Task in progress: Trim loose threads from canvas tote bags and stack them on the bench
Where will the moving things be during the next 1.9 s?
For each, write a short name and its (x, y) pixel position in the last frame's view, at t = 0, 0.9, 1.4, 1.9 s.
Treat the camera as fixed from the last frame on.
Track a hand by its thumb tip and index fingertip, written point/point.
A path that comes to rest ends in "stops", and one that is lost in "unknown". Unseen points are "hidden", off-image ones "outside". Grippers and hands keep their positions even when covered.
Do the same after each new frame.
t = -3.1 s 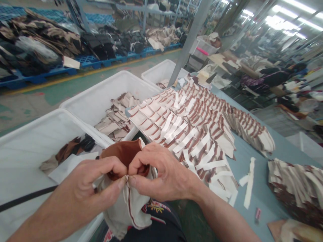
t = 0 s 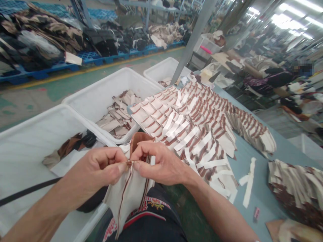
cream canvas bag with brown lining: (129, 187) (132, 189) (141, 187) (137, 189)
left hand: (125, 163)/(116, 176) (130, 162)/(134, 152) (133, 166)/(122, 177) (138, 170)/(127, 180)
right hand: (133, 166)/(136, 169) (136, 167)/(141, 171) (136, 161)/(141, 168) (138, 165)/(141, 162)

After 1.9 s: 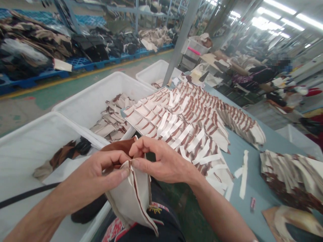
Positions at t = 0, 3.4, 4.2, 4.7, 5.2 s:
cream canvas bag with brown lining: (130, 188) (213, 191) (190, 188) (188, 183) (190, 186)
pink thread snips: (253, 204) hidden (184, 176) (183, 173) (183, 176)
left hand: (131, 169)/(121, 181) (207, 180)/(193, 177) (185, 170)/(169, 173) (182, 165)/(168, 169) (183, 167)/(171, 170)

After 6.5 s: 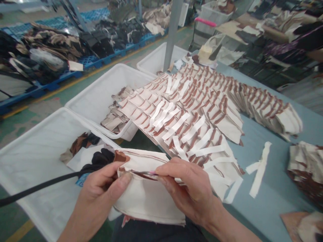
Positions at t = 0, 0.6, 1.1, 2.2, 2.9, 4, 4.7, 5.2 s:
cream canvas bag with brown lining: (145, 190) (147, 190) (147, 186) (149, 172) (145, 169) (146, 162) (149, 162) (150, 164)
pink thread snips: (151, 174) (159, 176) (157, 173) (168, 169) (166, 164) (170, 161) (168, 160) (169, 163)
left hand: (136, 173)/(136, 172) (142, 177)/(139, 176) (141, 172)/(140, 174) (148, 168)/(147, 176) (154, 168)/(155, 170) (152, 162)/(152, 169) (152, 162)/(153, 170) (154, 162)/(155, 171)
right hand: (160, 177)/(154, 179) (167, 177)/(160, 179) (165, 175)/(158, 176) (158, 168)/(163, 174) (155, 164)/(161, 171) (160, 161)/(168, 168) (159, 158)/(164, 166) (160, 163)/(168, 168)

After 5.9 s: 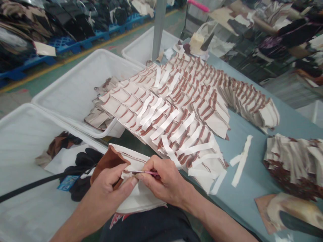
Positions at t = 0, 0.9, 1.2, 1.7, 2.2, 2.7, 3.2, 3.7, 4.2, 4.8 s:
cream canvas bag with brown lining: (129, 178) (127, 177) (130, 175) (125, 191) (132, 197) (132, 196) (134, 197) (132, 196) (131, 189) (131, 188)
pink thread snips: (149, 173) (152, 173) (153, 173) (155, 190) (161, 198) (160, 198) (161, 200) (155, 194) stops
left hand: (136, 175)/(141, 176) (134, 175)/(135, 185) (132, 175)/(123, 193) (127, 190)/(127, 197) (133, 193)/(132, 210) (133, 194)/(134, 207) (136, 196)/(132, 214) (128, 191)/(136, 188) (136, 195)/(133, 192) (141, 197)/(134, 207)
right hand: (136, 175)/(145, 179) (139, 175)/(147, 178) (140, 175)/(147, 178) (142, 189)/(150, 196) (149, 199)/(156, 204) (147, 201)/(156, 206) (149, 200)/(158, 207) (143, 198)/(150, 200) (143, 202)/(151, 200) (144, 201)/(157, 203)

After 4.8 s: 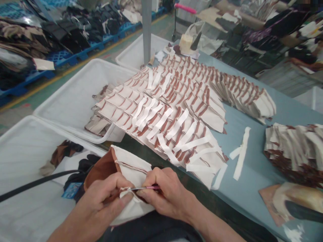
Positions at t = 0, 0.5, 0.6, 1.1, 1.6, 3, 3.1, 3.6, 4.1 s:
cream canvas bag with brown lining: (124, 183) (124, 181) (124, 182) (126, 182) (129, 180) (124, 175) (124, 176) (127, 179) (131, 175)
pink thread snips: (147, 188) (146, 185) (147, 186) (149, 182) (142, 193) (138, 179) (138, 180) (142, 171) (138, 168)
left hand: (134, 190)/(129, 201) (132, 187)/(130, 199) (132, 187)/(130, 200) (139, 186)/(132, 199) (164, 195)/(155, 192) (124, 186)/(126, 192) (125, 184)/(126, 193) (128, 180)/(128, 188) (130, 175)/(127, 191)
right hand: (135, 192)/(149, 194) (136, 190)/(149, 193) (135, 191)/(149, 193) (138, 190)/(149, 190) (136, 191)/(146, 190) (111, 207)/(134, 187) (111, 207)/(134, 186) (120, 186)/(144, 182) (116, 184)/(142, 180)

